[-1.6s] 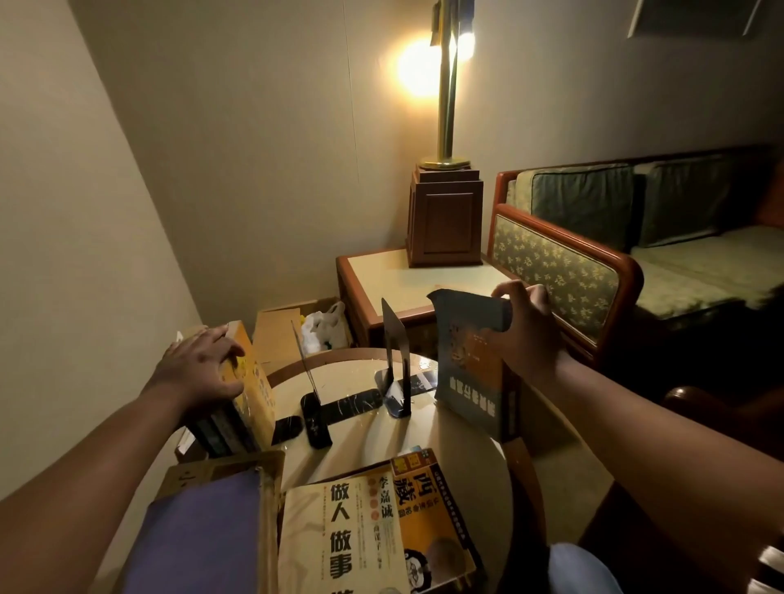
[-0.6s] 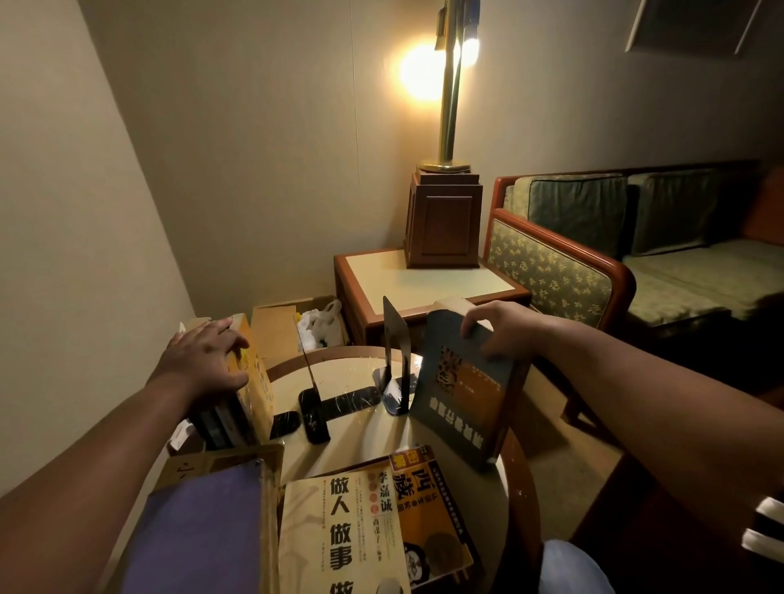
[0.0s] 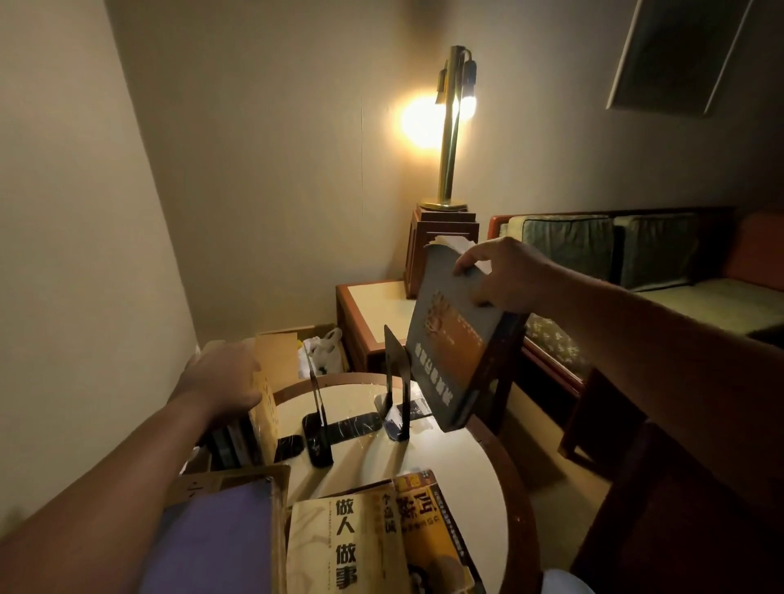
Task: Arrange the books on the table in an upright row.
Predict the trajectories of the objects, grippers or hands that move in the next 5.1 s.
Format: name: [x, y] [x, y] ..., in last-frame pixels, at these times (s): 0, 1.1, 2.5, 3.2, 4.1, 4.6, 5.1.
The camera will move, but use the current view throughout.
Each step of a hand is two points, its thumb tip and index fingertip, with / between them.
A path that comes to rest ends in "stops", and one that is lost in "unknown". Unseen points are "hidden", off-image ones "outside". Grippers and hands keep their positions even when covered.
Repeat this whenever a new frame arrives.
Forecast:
dark blue-gray book with orange picture: [459, 333] [272, 307] [252, 384] [257, 396] stops
thick purple book: [214, 545] [214, 545] [214, 545] [214, 545] [214, 545] [248, 577] [383, 515]
left hand: [260, 392]/[261, 366] [267, 398]/[256, 359] [265, 404]/[239, 340] [271, 411]/[256, 343] [270, 412]/[252, 350] stops
right hand: [465, 290]/[453, 267] [294, 292]/[283, 249] [268, 397]/[254, 422] [261, 410]/[258, 436] [233, 517]/[254, 462] [259, 543]/[269, 463] [389, 488]/[376, 431]

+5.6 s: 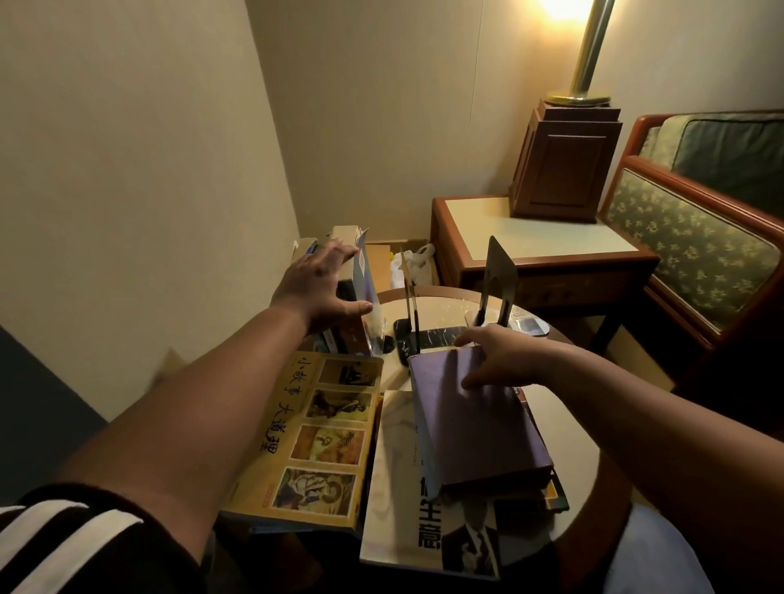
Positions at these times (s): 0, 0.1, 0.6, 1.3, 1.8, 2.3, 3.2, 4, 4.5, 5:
thick purple book: [478, 423] [479, 424] [489, 422] [522, 400] [537, 408] [546, 400] [450, 367] [437, 358] [391, 236] [378, 279]
right hand: [461, 381]/[452, 338] [433, 366]/[435, 337] [425, 374]/[429, 340] [495, 348]/[471, 321] [494, 343]/[489, 323] [504, 355]/[487, 312] [468, 334]/[481, 299] [440, 319]/[424, 295] [386, 200]/[385, 165] [359, 245]/[358, 224]

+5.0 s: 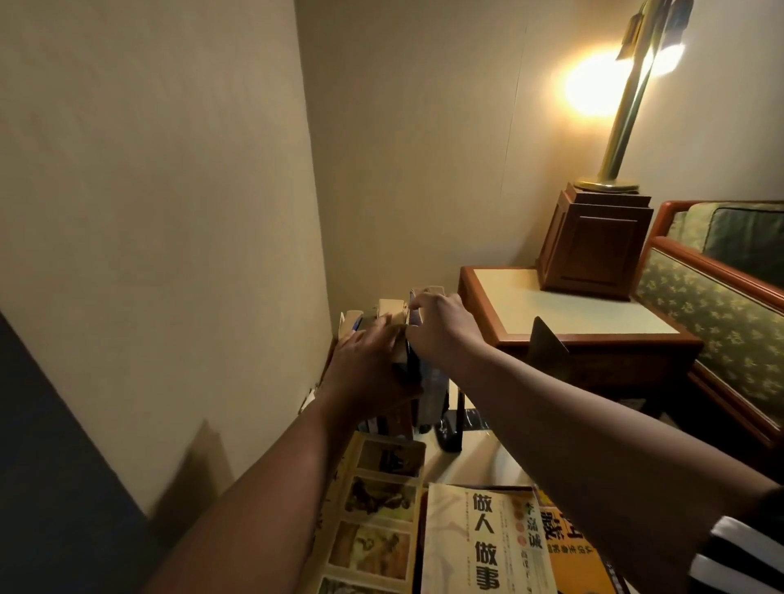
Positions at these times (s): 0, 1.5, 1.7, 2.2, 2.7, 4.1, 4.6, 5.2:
thick purple book: [429, 361] [422, 380] [430, 386] [428, 397] stops
cream book with man in suit: [486, 543] [486, 543] [486, 543] [498, 575] [525, 574] [572, 450] [565, 454] [550, 460]
left hand: [428, 383]/[409, 320] [429, 382]/[411, 325] [457, 387]/[462, 323] [449, 392]/[459, 339] [451, 392]/[455, 338] [455, 395]/[457, 339] stops
right hand: [411, 325]/[409, 303] [432, 402]/[423, 401] [433, 419]/[428, 418] [482, 501]/[473, 464] [537, 516]/[525, 472] [548, 369]/[533, 359] [529, 405]/[522, 375] [524, 408]/[519, 374]

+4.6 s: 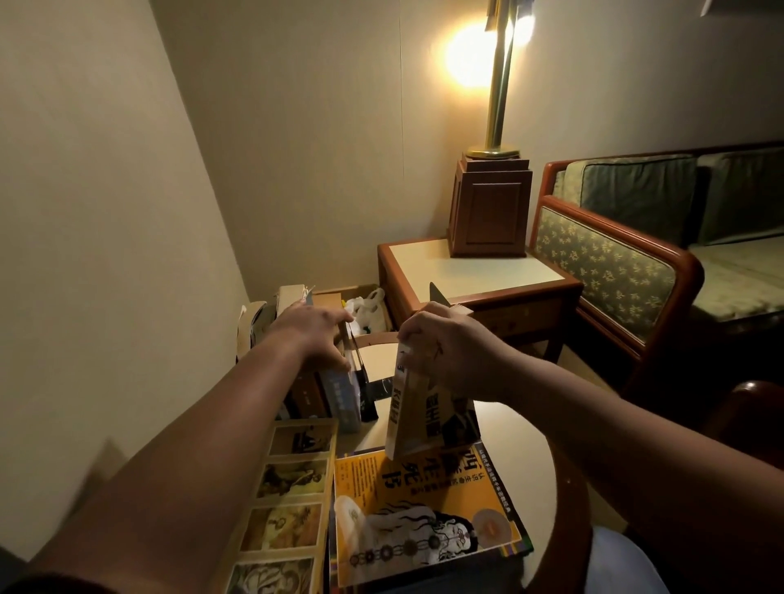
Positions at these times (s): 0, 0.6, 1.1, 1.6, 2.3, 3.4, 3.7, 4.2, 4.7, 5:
cream book with man in suit: [431, 398] [425, 406] [421, 400] [378, 267] [346, 313] [352, 367] [352, 364] [360, 375] stops
orange book with white figure: [426, 512] [426, 512] [426, 512] [426, 512] [426, 512] [426, 512] [426, 512] [426, 512] [425, 506] [468, 477]
left hand: [355, 369]/[353, 317] [356, 364]/[355, 314] [356, 364]/[352, 312] [333, 359]/[338, 330] [333, 354]/[329, 340] [349, 354]/[341, 311] [346, 355]/[341, 313] [365, 354]/[361, 327] stops
right hand: [405, 362]/[399, 337] [406, 366]/[398, 337] [418, 369]/[402, 344] [391, 251]/[384, 204] [340, 292]/[332, 248] [348, 360]/[341, 362] [363, 370]/[359, 356] [392, 404]/[388, 383] [413, 517]/[389, 464] [448, 483]/[433, 437]

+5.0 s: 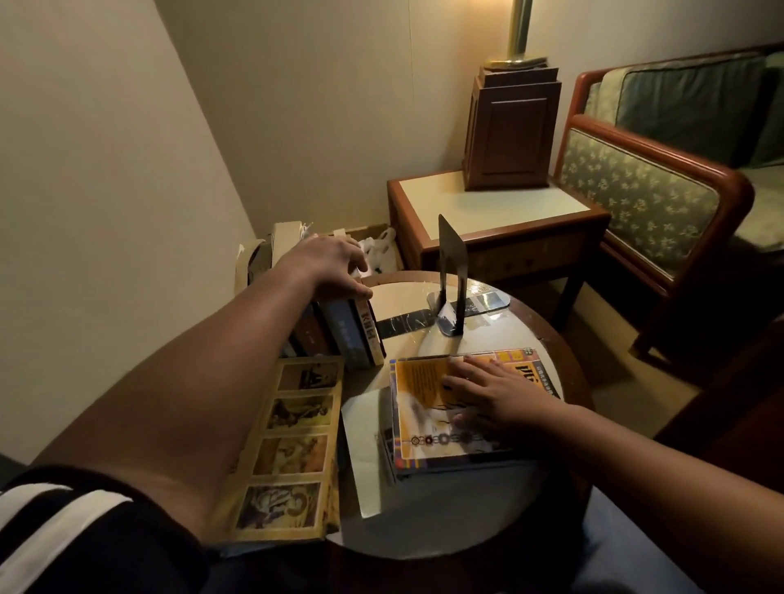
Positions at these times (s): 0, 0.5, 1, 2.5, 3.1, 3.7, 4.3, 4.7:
orange book with white figure: [472, 410] [477, 413] [473, 411] [476, 418] [514, 304] [453, 310] [478, 316] [467, 304]
right hand: [453, 415]/[441, 372] [426, 478]/[379, 424] [421, 484]/[381, 425] [484, 333]/[465, 310] [487, 243]/[454, 231] [428, 276]/[408, 254] [461, 278]/[456, 250] [475, 224]/[465, 206]

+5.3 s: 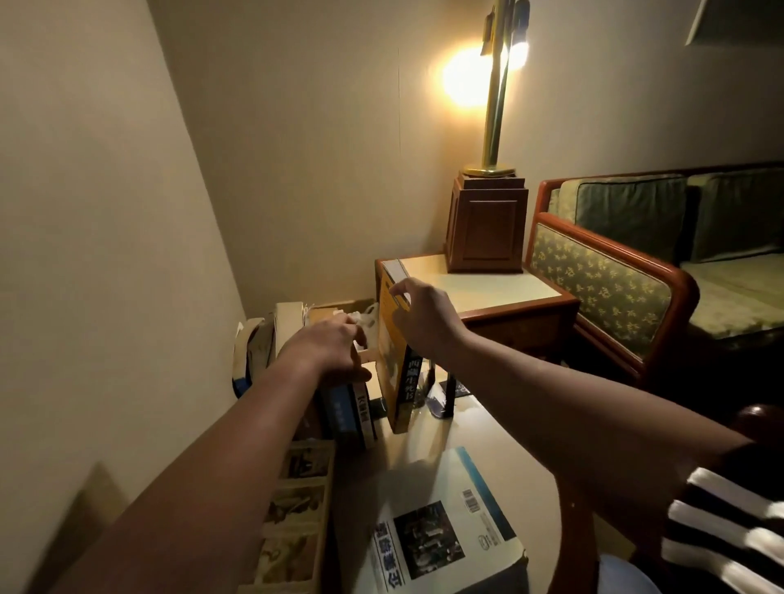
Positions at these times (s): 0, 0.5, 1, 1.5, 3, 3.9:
orange book with white figure: [399, 349] [372, 365] [367, 361] [366, 364] stops
white book with dark photo and teal stripe: [429, 534] [429, 534] [429, 534] [429, 534] [482, 513] [485, 518]
left hand: [370, 371]/[365, 338] [350, 355]/[350, 300] [367, 358]/[353, 310] [373, 365]/[356, 306] stops
right hand: [400, 309]/[394, 288] [360, 317]/[359, 310] [388, 332]/[376, 336] [373, 366]/[362, 375] [497, 494]/[497, 441] [526, 464]/[519, 433]

